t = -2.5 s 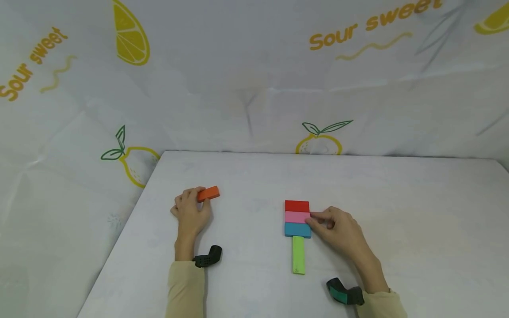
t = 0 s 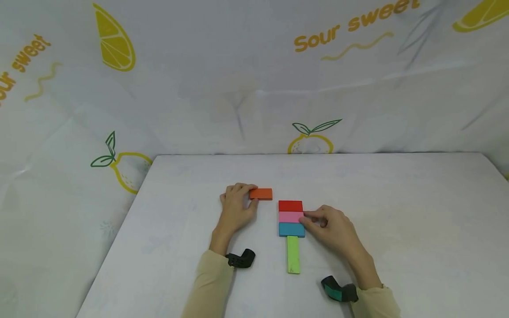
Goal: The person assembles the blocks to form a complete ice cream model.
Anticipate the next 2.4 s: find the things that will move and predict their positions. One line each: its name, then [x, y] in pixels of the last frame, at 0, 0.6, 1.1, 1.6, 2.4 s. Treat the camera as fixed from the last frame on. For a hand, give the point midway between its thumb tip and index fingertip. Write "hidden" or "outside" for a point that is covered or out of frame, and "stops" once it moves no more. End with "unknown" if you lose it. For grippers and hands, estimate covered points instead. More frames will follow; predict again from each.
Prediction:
orange block: [261, 193] [270, 196] [274, 196] [277, 196] [286, 196]
left hand: [263, 195] [272, 196] [273, 195] [273, 195] [282, 195]

